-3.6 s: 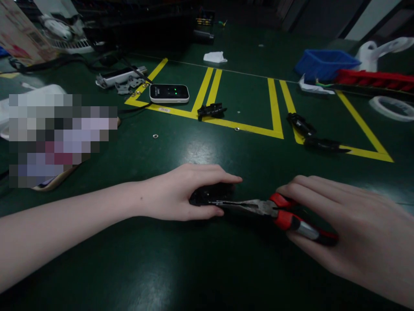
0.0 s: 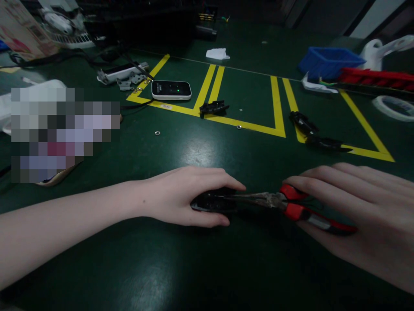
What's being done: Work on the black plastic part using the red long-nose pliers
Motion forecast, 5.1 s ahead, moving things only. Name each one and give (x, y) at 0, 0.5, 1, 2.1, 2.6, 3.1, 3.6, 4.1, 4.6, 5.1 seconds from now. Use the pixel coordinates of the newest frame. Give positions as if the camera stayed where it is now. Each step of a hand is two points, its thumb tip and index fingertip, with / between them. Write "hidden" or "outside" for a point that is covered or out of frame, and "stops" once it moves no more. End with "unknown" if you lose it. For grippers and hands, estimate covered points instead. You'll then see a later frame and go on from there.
red long-nose pliers: (291, 203) hidden hidden (273, 203) (287, 198) (293, 195) (289, 197) (272, 208) (267, 213) (265, 213)
black plastic part: (214, 201) (212, 191) (215, 186) (214, 192) (210, 190) (212, 191) (212, 191) (207, 195) (207, 203) (207, 202)
left hand: (226, 224)/(249, 194) (231, 196)/(241, 195) (227, 185)/(227, 191) (233, 187)/(241, 170) (221, 184)/(220, 189) (223, 177)/(228, 185) (220, 174)/(231, 177) (216, 213)/(220, 189) (217, 215)/(223, 193) (217, 216)/(223, 193)

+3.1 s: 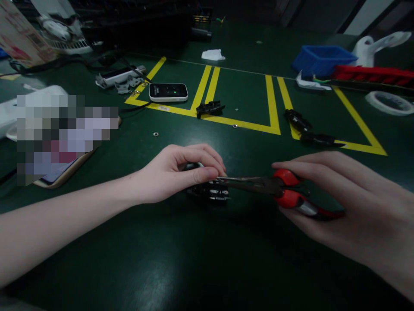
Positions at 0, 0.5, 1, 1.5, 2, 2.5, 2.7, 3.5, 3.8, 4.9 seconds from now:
red long-nose pliers: (285, 189) (282, 191) (267, 202) (263, 208) (260, 207) (258, 206) (257, 207) (260, 202) (267, 200) (262, 202)
black plastic part: (208, 187) (209, 188) (205, 192) (205, 200) (205, 199) (207, 198) (207, 198) (205, 195) (206, 196) (208, 193)
left hand: (219, 173)/(224, 181) (215, 171)/(226, 173) (214, 209)/(217, 186) (214, 211)/(220, 190) (215, 212)/(220, 190) (214, 212)/(218, 191) (214, 211)/(219, 190) (214, 213)/(223, 190) (215, 213)/(224, 190) (218, 211)/(223, 189)
right hand: (286, 189)/(278, 169) (279, 198)/(271, 178) (268, 210)/(257, 193) (265, 216)/(252, 201) (261, 216)/(249, 198) (263, 213)/(249, 196) (262, 212)/(248, 194) (267, 208)/(253, 189) (271, 207)/(259, 187) (269, 210)/(255, 194)

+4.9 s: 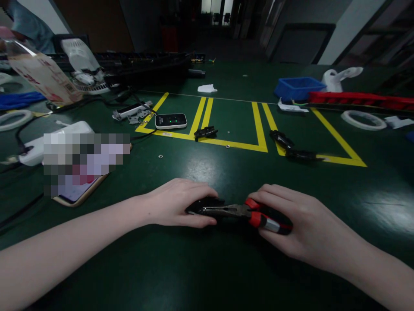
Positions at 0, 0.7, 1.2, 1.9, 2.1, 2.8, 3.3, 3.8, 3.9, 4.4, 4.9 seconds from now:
red long-nose pliers: (253, 213) (252, 213) (251, 213) (254, 213) (250, 212) (254, 211) (254, 211) (258, 210) (260, 210) (266, 208) (271, 212)
black plastic part: (205, 206) (204, 207) (205, 207) (206, 207) (206, 206) (207, 207) (206, 207) (203, 209) (203, 208) (206, 213) (209, 194)
left hand: (214, 222)/(218, 203) (214, 223)/(219, 203) (215, 222)/(218, 203) (216, 224)/(217, 203) (217, 223)/(217, 203) (217, 222)/(217, 204) (216, 224)/(222, 202) (206, 221)/(227, 197) (207, 222)/(228, 194) (215, 243)/(220, 198) (212, 215)/(226, 178)
right hand: (259, 221)/(246, 207) (260, 219)/(246, 203) (258, 221)/(244, 206) (261, 219)/(248, 206) (258, 219)/(245, 205) (261, 217)/(248, 204) (262, 216)/(248, 203) (264, 214)/(248, 197) (265, 213)/(249, 195) (268, 215)/(255, 194) (262, 225)/(260, 194)

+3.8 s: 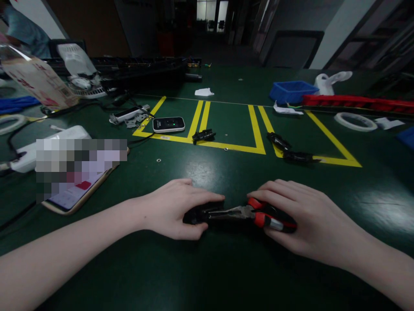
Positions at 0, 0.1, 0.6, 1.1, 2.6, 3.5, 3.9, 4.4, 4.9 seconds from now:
red long-nose pliers: (257, 213) (259, 213) (266, 211) (271, 215) (265, 211) (277, 222) (278, 224) (270, 225) (269, 226)
black plastic part: (202, 213) (203, 213) (205, 218) (208, 198) (214, 201) (212, 216) stops
left hand: (206, 226)/(226, 200) (207, 227)/(227, 197) (216, 249)/(219, 202) (212, 220)/(225, 181) (221, 237)/(230, 185) (221, 251)/(230, 198) (221, 253)/(225, 205) stops
right hand: (264, 217)/(247, 200) (265, 216)/(249, 198) (268, 218)/(254, 197) (263, 229)/(259, 197) (259, 221)/(255, 194) (276, 232)/(266, 203) (274, 235)/(266, 205) (272, 242)/(261, 210) (269, 241)/(259, 210)

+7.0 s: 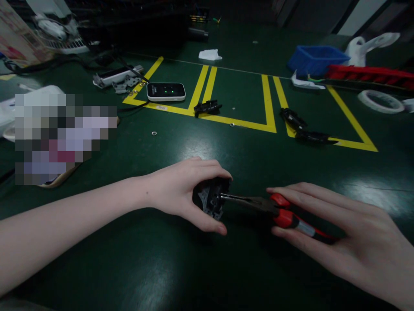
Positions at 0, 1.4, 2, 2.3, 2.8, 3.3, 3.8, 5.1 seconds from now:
right hand: (274, 226)/(265, 198) (279, 228)/(271, 196) (272, 228)/(263, 196) (272, 230)/(262, 196) (268, 227)/(260, 195) (269, 229)/(262, 196) (272, 229)/(270, 204) (266, 227)/(267, 211)

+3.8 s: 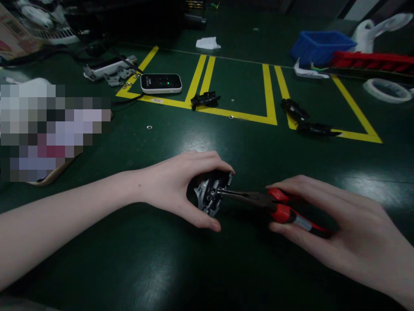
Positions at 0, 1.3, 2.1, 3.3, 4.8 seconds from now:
red long-nose pliers: (278, 204) (275, 207) (277, 208) (274, 209) (292, 193)
right hand: (271, 223)/(270, 198) (265, 221)/(267, 205) (267, 221)/(267, 208) (266, 222)/(266, 210) (283, 201)/(282, 169)

